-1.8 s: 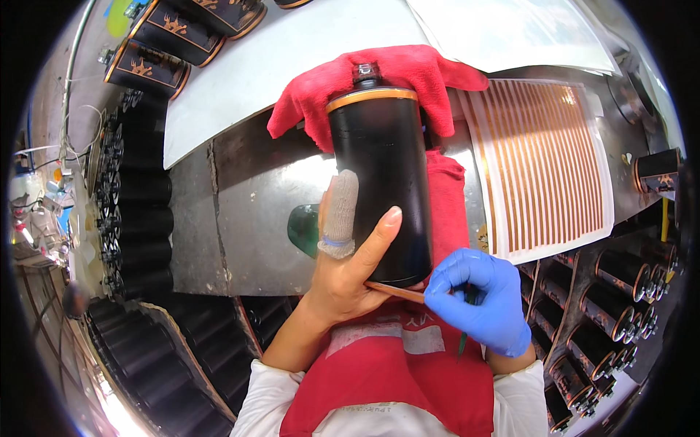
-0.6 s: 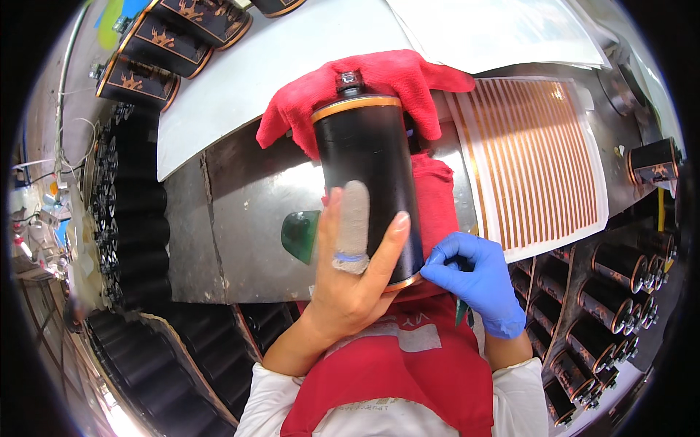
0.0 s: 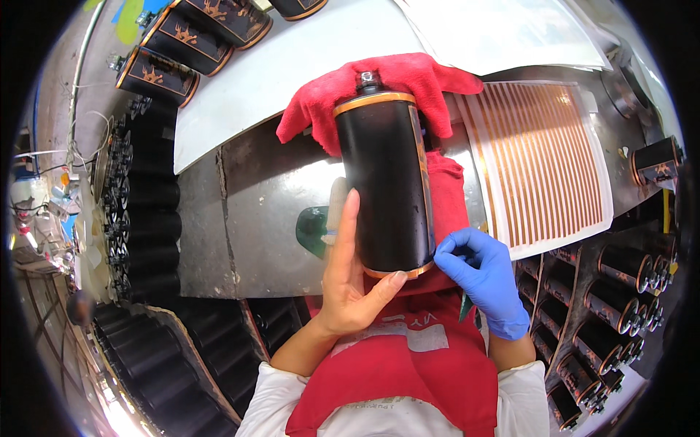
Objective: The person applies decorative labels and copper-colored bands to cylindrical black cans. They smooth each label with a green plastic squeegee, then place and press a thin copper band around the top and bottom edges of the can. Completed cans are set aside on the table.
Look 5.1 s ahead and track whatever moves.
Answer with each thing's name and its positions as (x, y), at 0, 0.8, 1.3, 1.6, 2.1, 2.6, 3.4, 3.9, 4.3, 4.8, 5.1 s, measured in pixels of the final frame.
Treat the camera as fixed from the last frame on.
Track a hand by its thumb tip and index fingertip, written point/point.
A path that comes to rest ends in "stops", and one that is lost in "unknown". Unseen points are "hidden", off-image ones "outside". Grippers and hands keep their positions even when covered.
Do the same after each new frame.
black cylindrical can with label and copper bands: (386, 180) (382, 178) (385, 176) (382, 169) (372, 183) (373, 183) (373, 182) (372, 182) (373, 181) (389, 183) (406, 180)
thin copper band: (398, 274) (389, 270) (395, 260) (389, 263) (381, 269) (383, 272) (380, 273) (381, 271) (384, 269) (399, 265) (425, 259)
green plastic squeegee: (466, 303) (490, 269) (435, 296) (451, 288) (450, 276) (450, 278) (442, 292) (463, 283) (464, 273) (456, 273) (502, 147)
left hand: (402, 273)/(350, 189) (412, 265)/(356, 180) (440, 270)/(378, 175) (421, 260)/(425, 193) (373, 252)/(339, 202) (392, 274)/(343, 197) (404, 273)/(353, 213) (398, 271)/(332, 204) (395, 267)/(341, 198) (396, 261)/(347, 200) (403, 279)/(332, 192)
right hand: (437, 257)/(438, 250) (482, 211)/(471, 217) (434, 300)/(446, 267) (449, 286)/(468, 261) (455, 262)/(468, 241) (448, 265)/(461, 243) (436, 294)/(445, 271) (463, 273)/(479, 249) (461, 264)/(476, 242) (454, 267)/(465, 245) (463, 91)/(458, 102)

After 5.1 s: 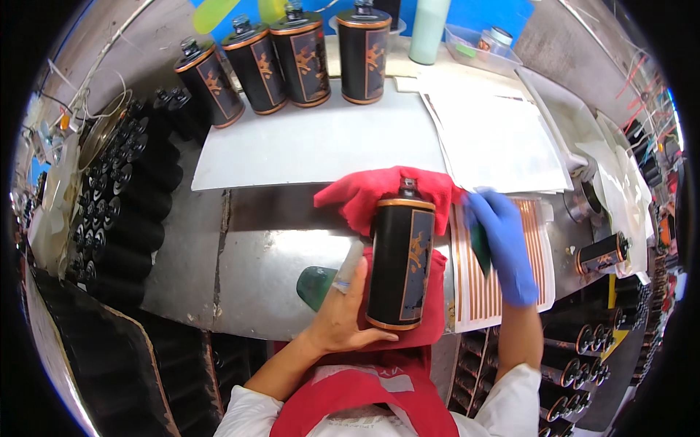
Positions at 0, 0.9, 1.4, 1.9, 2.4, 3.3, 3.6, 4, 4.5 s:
black cylindrical can with label and copper bands: (400, 260) (387, 100) (385, 93) stops
thin copper band: (394, 326) (369, 155) (379, 153) stops
green plastic squeegee: (480, 246) (468, 85) (496, 115) (544, 250) (495, 224) (501, 212) (507, 199) (554, 158) (555, 168)
black cylindrical can: (188, 116) (188, 116) (189, 124) (167, 154) (217, 288) (400, 264) (403, 263) (401, 258) (408, 262)
translucent white cover sheet: (494, 140) (494, 140) (494, 140) (494, 140) (497, 138) (495, 129) (496, 128) (509, 118) (629, 192)
left hand: (393, 333)/(360, 259) (239, 233)/(224, 216) (186, 95)/(174, 81) (160, 157)/(154, 156) (169, 273)/(164, 270) (411, 187)/(398, 174) (410, 185)/(400, 174) (404, 183)/(395, 170) (408, 184)/(404, 174)
right hand: (464, 206)/(457, 212) (424, 25)/(447, 33) (471, 57)/(470, 44) (546, 207)/(544, 204) (476, 197)/(477, 184) (475, 192)/(477, 178) (480, 184)/(478, 178) (548, 119)/(542, 123) (637, 208)/(629, 204)

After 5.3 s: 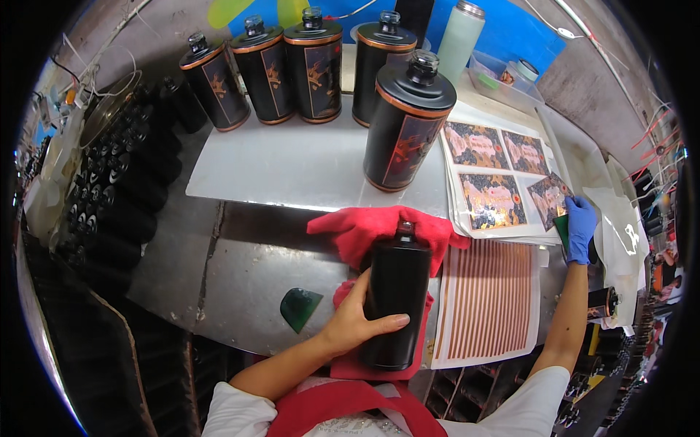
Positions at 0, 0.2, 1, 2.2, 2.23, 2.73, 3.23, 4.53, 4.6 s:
green plastic squeegee: (561, 228) (560, 238) (454, 404) (436, 320) (438, 320) (430, 360) (432, 357) (362, 352) (367, 364)
decorative printed label: (550, 200) (552, 202) (399, 387) (394, 306) stops
left hand: (405, 321)/(392, 264) (394, 318)/(383, 261) (363, 357)/(367, 351) (362, 280)/(357, 247) (362, 286)/(357, 249) (368, 316)/(363, 259) (370, 318)/(357, 257) (296, 314)/(291, 292) (295, 311)/(288, 291)
right hand: (569, 198)/(571, 203) (570, 198)/(573, 196) (433, 369)/(436, 359) (433, 271)/(431, 273) (433, 273)/(431, 274) (415, 322)/(419, 317) (424, 314)/(421, 305) (405, 327)/(386, 322) (374, 390)/(352, 382)

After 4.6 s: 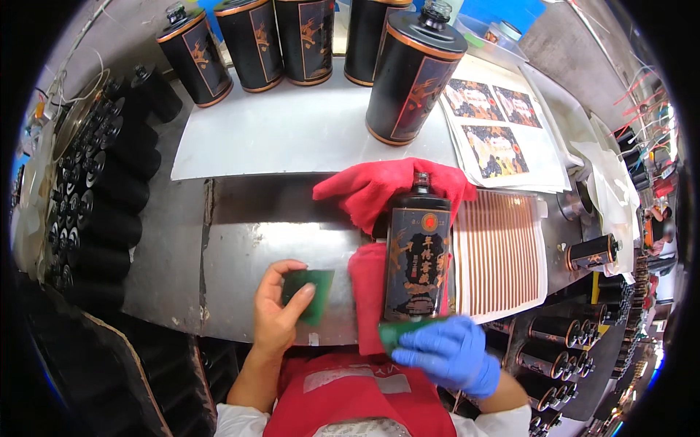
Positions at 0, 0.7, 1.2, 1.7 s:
green plastic squeegee: (405, 332) (462, 256) (452, 271) (447, 280)
green plastic squeegee: (310, 294) (354, 249) (362, 272) (362, 288)
left hand: (312, 289)/(302, 268) (358, 235)/(346, 225) (358, 258)/(345, 247) (359, 275)/(347, 264)
right hand: (416, 359)/(395, 354) (467, 245)/(474, 233) (457, 259)/(463, 244) (451, 271)/(456, 252)

